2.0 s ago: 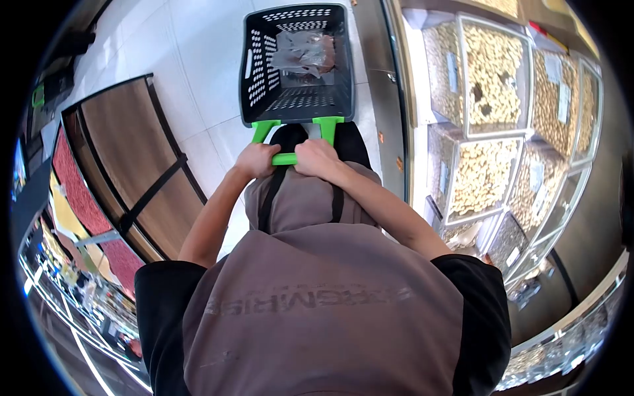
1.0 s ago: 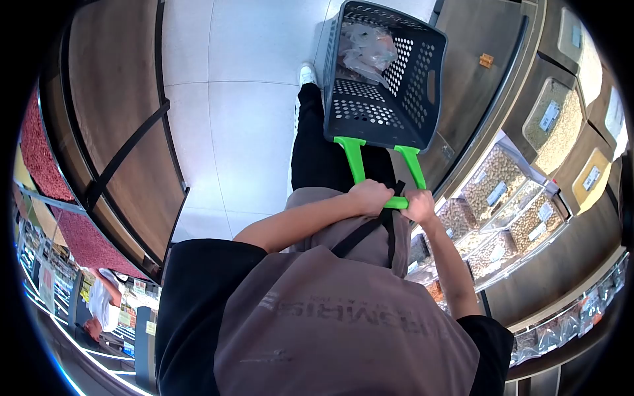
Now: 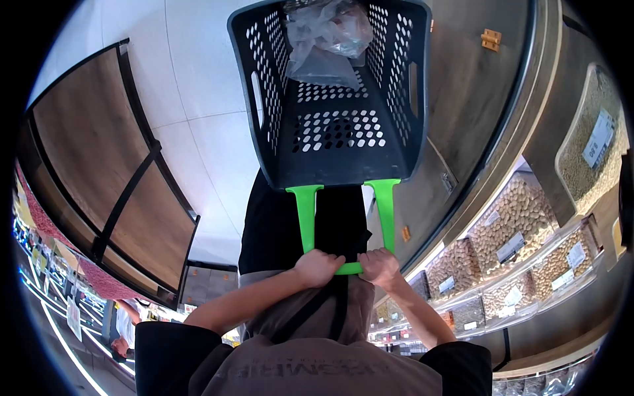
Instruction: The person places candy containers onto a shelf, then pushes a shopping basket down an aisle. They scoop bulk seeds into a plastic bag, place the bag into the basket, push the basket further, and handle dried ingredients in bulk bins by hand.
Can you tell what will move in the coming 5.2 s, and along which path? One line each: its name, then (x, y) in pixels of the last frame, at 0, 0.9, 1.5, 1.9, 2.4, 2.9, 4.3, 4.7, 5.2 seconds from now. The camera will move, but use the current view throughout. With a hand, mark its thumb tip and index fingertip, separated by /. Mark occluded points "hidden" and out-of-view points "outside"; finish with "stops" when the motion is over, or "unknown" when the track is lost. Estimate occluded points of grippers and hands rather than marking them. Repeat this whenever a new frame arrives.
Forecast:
black shopping basket with green handle: (335, 99) (308, 210) (301, 266) (285, 281) (261, 272) (257, 285) (325, 304) (339, 306) (327, 297)
left hand: (332, 271)/(335, 264) (281, 269)/(283, 263) (236, 279)/(238, 274) (225, 283)/(227, 276) (184, 259)/(187, 257) (215, 259)/(223, 259) (321, 290)/(327, 288) (338, 297)/(342, 293) (290, 292)/(292, 288)
right hand: (363, 265)/(366, 262) (311, 279)/(316, 276) (257, 288)/(261, 283) (239, 294)/(244, 288) (188, 271)/(193, 265) (196, 266)/(203, 258) (308, 304)/(303, 292) (322, 301)/(314, 294) (277, 302)/(274, 293)

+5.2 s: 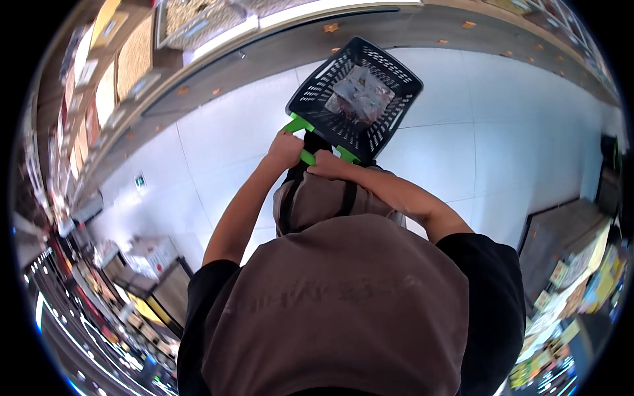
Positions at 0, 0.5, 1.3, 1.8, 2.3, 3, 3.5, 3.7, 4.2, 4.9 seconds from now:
black shopping basket with green handle: (355, 101) (286, 123) (234, 122) (203, 131) (174, 143) (145, 162) (134, 168) (129, 171) (120, 177) (120, 188)
left hand: (293, 154)/(292, 152) (314, 186)/(308, 188) (254, 139)/(256, 145) (205, 138)/(210, 143) (172, 147)/(174, 149) (135, 168)/(138, 169) (123, 178)/(126, 178) (118, 180)/(120, 181) (109, 184)/(111, 184) (96, 176)/(99, 175)
right hand: (309, 167)/(320, 168) (323, 172)/(323, 165) (254, 124)/(257, 119) (206, 125)/(208, 120) (164, 133)/(165, 129) (131, 156)/(133, 152) (119, 168)/(120, 164) (115, 171)/(116, 168) (106, 175)/(107, 173) (96, 177)/(96, 174)

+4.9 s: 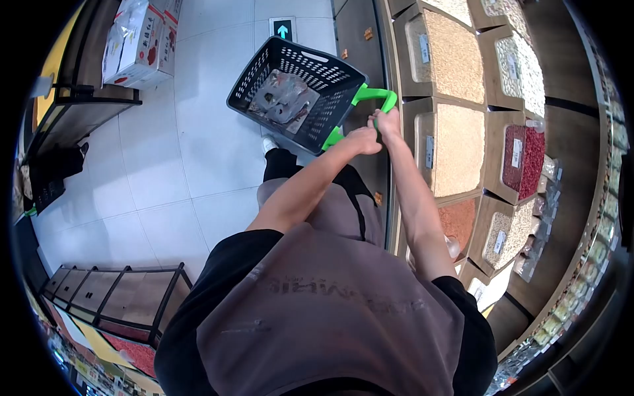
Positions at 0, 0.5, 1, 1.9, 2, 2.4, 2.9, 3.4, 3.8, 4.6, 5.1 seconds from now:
black shopping basket with green handle: (297, 96) (310, 101) (311, 118) stops
clear plastic bag of seeds: (284, 101) (284, 101) (284, 101) (298, 106) (305, 103) (360, 103) (423, 71) (530, 146) (520, 108) (322, 123) (325, 125)
left hand: (378, 146)/(370, 125) (487, 94)/(505, 93) (353, 62)/(359, 54) (286, 132)/(287, 127) (288, 125)/(288, 125) (339, 141)/(346, 138) (468, 158)/(463, 158) (521, 172)/(514, 173) (545, 148)/(536, 153) (337, 139)/(335, 139) (320, 148)/(317, 151)
right hand: (375, 109)/(377, 108) (389, 85)/(401, 78) (320, 109)/(329, 101) (309, 105)/(311, 114) (317, 105)/(319, 115) (385, 132)/(363, 127) (444, 160)/(426, 128) (513, 201)/(514, 186) (490, 166)/(476, 144) (344, 144)/(339, 137) (342, 138)/(342, 140)

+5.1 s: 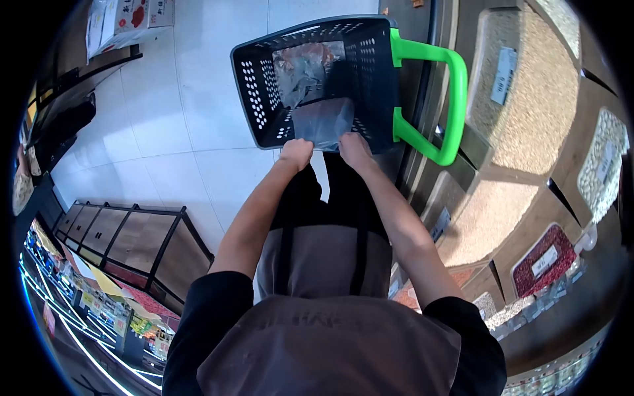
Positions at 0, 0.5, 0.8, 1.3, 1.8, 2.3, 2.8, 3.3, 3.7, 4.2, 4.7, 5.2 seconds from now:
black shopping basket with green handle: (317, 84) (317, 84) (326, 85) (309, 95) (252, 130) (248, 171) (278, 208) (308, 237) (315, 243) (321, 252) (319, 263) (314, 274)
clear plastic bag of seeds: (323, 122) (312, 131) stops
left hand: (310, 154)/(306, 155) (375, 126)/(372, 124) (437, 159)/(435, 148) (398, 159)/(386, 133) (239, 180)/(248, 167) (181, 197)/(195, 195) (237, 267)/(231, 264) (310, 290)/(307, 289) (315, 300)/(314, 299) (333, 307)/(331, 305) (333, 313)/(332, 311) (326, 318)/(325, 317)
right hand: (341, 145)/(342, 145) (382, 97)/(392, 81) (428, 44)/(447, 43) (331, 33)/(365, 35) (165, 133)/(174, 124) (146, 215)/(148, 208) (212, 281)/(204, 274) (293, 306)/(288, 305) (298, 304)/(293, 301) (316, 311)/(313, 307) (317, 318)/(315, 315) (313, 321)/(311, 318)

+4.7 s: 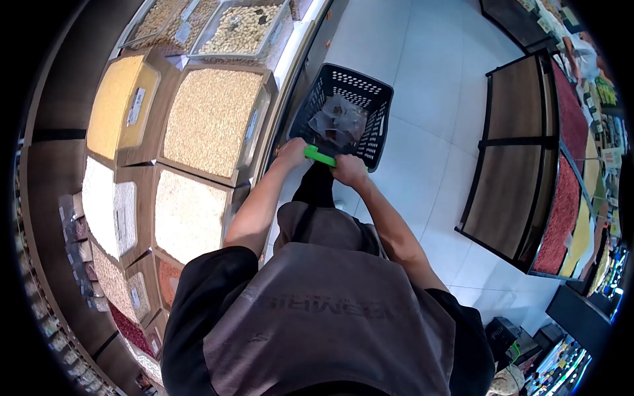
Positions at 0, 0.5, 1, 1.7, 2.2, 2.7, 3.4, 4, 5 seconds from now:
black shopping basket with green handle: (344, 117) (358, 68) (367, 36) (382, 0) outside outside outside outside outside
left hand: (302, 154)/(305, 150) (334, 101)/(334, 101) (350, 57)/(352, 58) (362, 4)/(363, 4) outside outside outside outside outside
right hand: (332, 168)/(338, 167) (363, 105)/(366, 107) (380, 60)/(384, 63) (390, 9)/(393, 13) outside outside outside outside outside

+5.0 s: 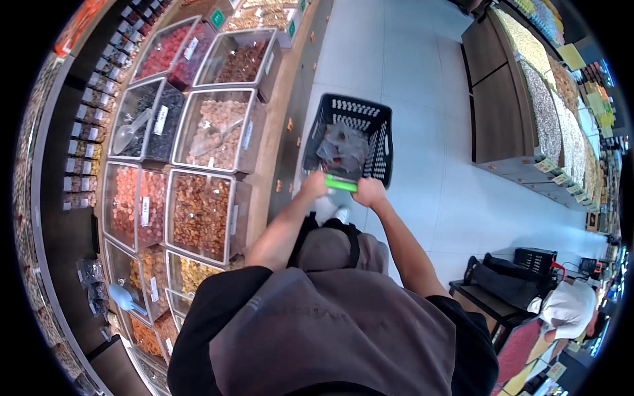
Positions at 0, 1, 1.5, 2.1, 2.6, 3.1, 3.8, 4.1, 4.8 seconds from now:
black shopping basket with green handle: (349, 141) (360, 65) (365, 39) (369, 28) (361, 28) (361, 22) (358, 27) stops
left hand: (325, 188)/(327, 184) (342, 67)/(343, 67) (353, 27)/(348, 30) outside outside outside (362, 21)/(364, 23) (365, 19)/(366, 23) (374, 21)/(374, 28)
right hand: (355, 192)/(362, 192) (368, 65)/(372, 68) (373, 28)/(377, 31) outside/(348, 6) (346, 10)/(347, 18) (365, 9)/(369, 14) (378, 35)/(378, 39) (379, 25)/(379, 30) (388, 27)/(388, 31)

